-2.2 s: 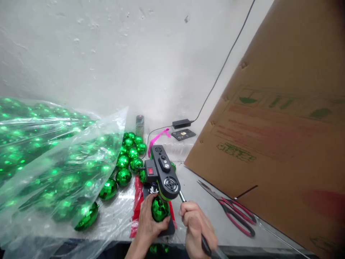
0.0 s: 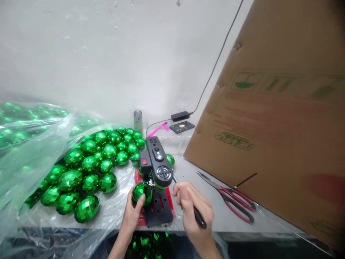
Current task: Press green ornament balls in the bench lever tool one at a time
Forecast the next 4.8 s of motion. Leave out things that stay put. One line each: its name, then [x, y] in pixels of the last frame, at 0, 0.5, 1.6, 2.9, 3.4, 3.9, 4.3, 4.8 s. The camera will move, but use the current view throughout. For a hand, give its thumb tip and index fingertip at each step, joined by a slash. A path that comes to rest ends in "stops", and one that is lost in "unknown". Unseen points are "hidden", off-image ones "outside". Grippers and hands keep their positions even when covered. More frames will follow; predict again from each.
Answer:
green faceted ornament ball: [142, 194] [157, 199] [159, 199] [158, 199] [157, 198] [151, 205] [127, 227] [121, 231]
metal press lever with black grip: [194, 208] [195, 206] [193, 218] [191, 216] [195, 209] [194, 207] [192, 207] [192, 210]
left hand: [142, 193]/[138, 186] [158, 207]/[148, 188] [162, 208]/[153, 188] [163, 209]/[154, 187] [163, 210]/[153, 188] [155, 210]/[143, 193] [121, 232]/[127, 209] unknown
right hand: [184, 188]/[177, 206] [183, 185]/[180, 205] [187, 198]/[176, 214] [184, 199]/[177, 218] [184, 189]/[178, 211] [186, 184]/[180, 209] [184, 184]/[181, 212] [183, 186]/[182, 213]

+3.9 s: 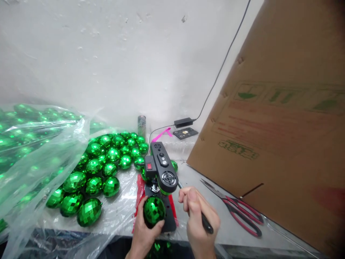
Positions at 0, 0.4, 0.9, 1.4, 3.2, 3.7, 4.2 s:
green faceted ornament ball: [154, 211] [133, 229] [127, 235] [121, 240] hidden hidden hidden
green faceted ornament ball: [111, 187] [111, 187] [111, 187] [111, 187] [111, 187] [117, 183] [142, 197]
left hand: [157, 217]/[145, 198] [123, 238]/[129, 214] unknown
right hand: [192, 190]/[185, 215] [189, 190]/[186, 218] [188, 192]/[186, 220] [187, 193]/[183, 215] [187, 198]/[185, 220] [188, 194]/[187, 219] [189, 190]/[184, 212]

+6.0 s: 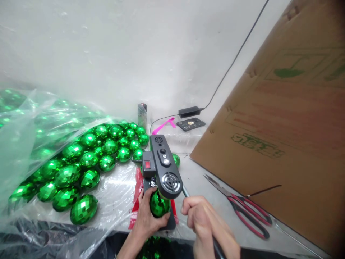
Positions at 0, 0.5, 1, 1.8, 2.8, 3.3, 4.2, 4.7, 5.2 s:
green faceted ornament ball: [84, 209] [84, 209] [84, 209] [84, 209] [84, 209] [84, 209] [90, 203] [112, 203] [136, 195]
metal press lever with black grip: [208, 234] [201, 230] [199, 231] [200, 233] [194, 229] [211, 230] [205, 229] [202, 228] [210, 234]
left hand: [164, 212]/[155, 190] [164, 214]/[156, 190] [164, 213]/[156, 190] [165, 213]/[157, 190] [165, 212]/[157, 189] [164, 213]/[155, 188] [95, 201]/[89, 194] [118, 201]/[108, 189] [132, 189]/[134, 182]
right hand: [195, 203]/[186, 228] [197, 215]/[184, 237] [194, 215]/[183, 237] [196, 215]/[184, 237] [189, 218]/[179, 235] [194, 201]/[188, 228] unknown

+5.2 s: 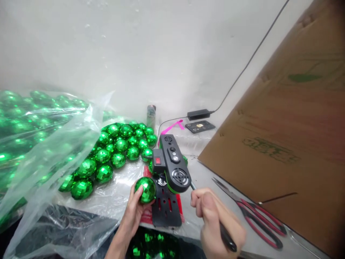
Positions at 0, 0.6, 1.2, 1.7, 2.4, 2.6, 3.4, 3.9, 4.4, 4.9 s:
green faceted ornament ball: [145, 190] [160, 196] [163, 198] [154, 198] [166, 200] stops
metal press lever with black grip: [217, 224] [216, 227] [217, 227] [217, 227] [219, 225] [218, 223] [217, 228] [210, 229] stops
left hand: [141, 184]/[142, 179] [164, 201]/[151, 184] [166, 206]/[155, 185] [151, 204]/[145, 189] [166, 209]/[156, 188] [168, 209]/[159, 188] [170, 211]/[162, 188] stops
right hand: [203, 194]/[195, 218] [203, 198]/[195, 219] [204, 199]/[194, 220] [204, 199]/[195, 221] [203, 197]/[196, 218] [203, 196]/[196, 217] [204, 199]/[193, 221] [202, 209]/[192, 228] stops

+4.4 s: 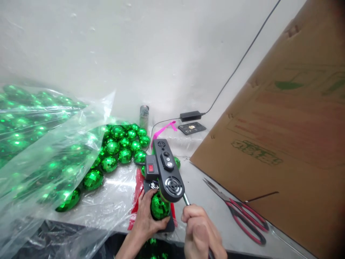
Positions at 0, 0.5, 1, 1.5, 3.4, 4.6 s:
green faceted ornament ball: [93, 180] [93, 180] [93, 180] [93, 180] [90, 180] [115, 187]
metal press lever with black grip: [202, 237] [201, 237] [201, 237] [189, 234] hidden hidden
left hand: [163, 215]/[156, 191] [163, 216]/[156, 191] [163, 215]/[156, 191] [163, 215]/[156, 191] [97, 178]/[92, 172] [108, 180]/[116, 180]
right hand: [197, 219]/[185, 239] [196, 220]/[185, 240] [195, 220]/[185, 240] [189, 225]/[176, 237] unknown

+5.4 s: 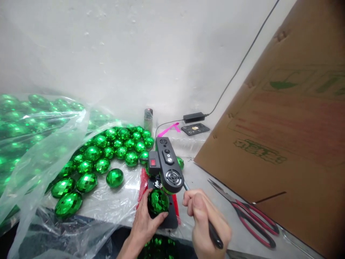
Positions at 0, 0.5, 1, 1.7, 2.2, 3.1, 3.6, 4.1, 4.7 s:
green faceted ornament ball: [158, 203] [161, 198] [154, 195] [164, 202] [163, 202] [164, 202] [164, 202] [164, 201] [160, 227]
metal press lever with black grip: [206, 222] [207, 222] [205, 222] [206, 225] [202, 229] [200, 227] [200, 227] [194, 226] [205, 221]
left hand: [162, 212]/[151, 189] [165, 206]/[153, 186] [152, 198]/[146, 185] [167, 212]/[158, 189] [167, 213]/[158, 190] [167, 214]/[158, 190] [167, 214]/[159, 190] [167, 214]/[159, 190] [162, 239]/[155, 214]
right hand: [196, 195]/[188, 218] [197, 196]/[189, 218] [197, 198]/[189, 219] [197, 199]/[190, 221] [194, 209]/[184, 226] [194, 211]/[185, 227] [195, 210]/[185, 226] [190, 215]/[180, 229] [196, 198]/[189, 223]

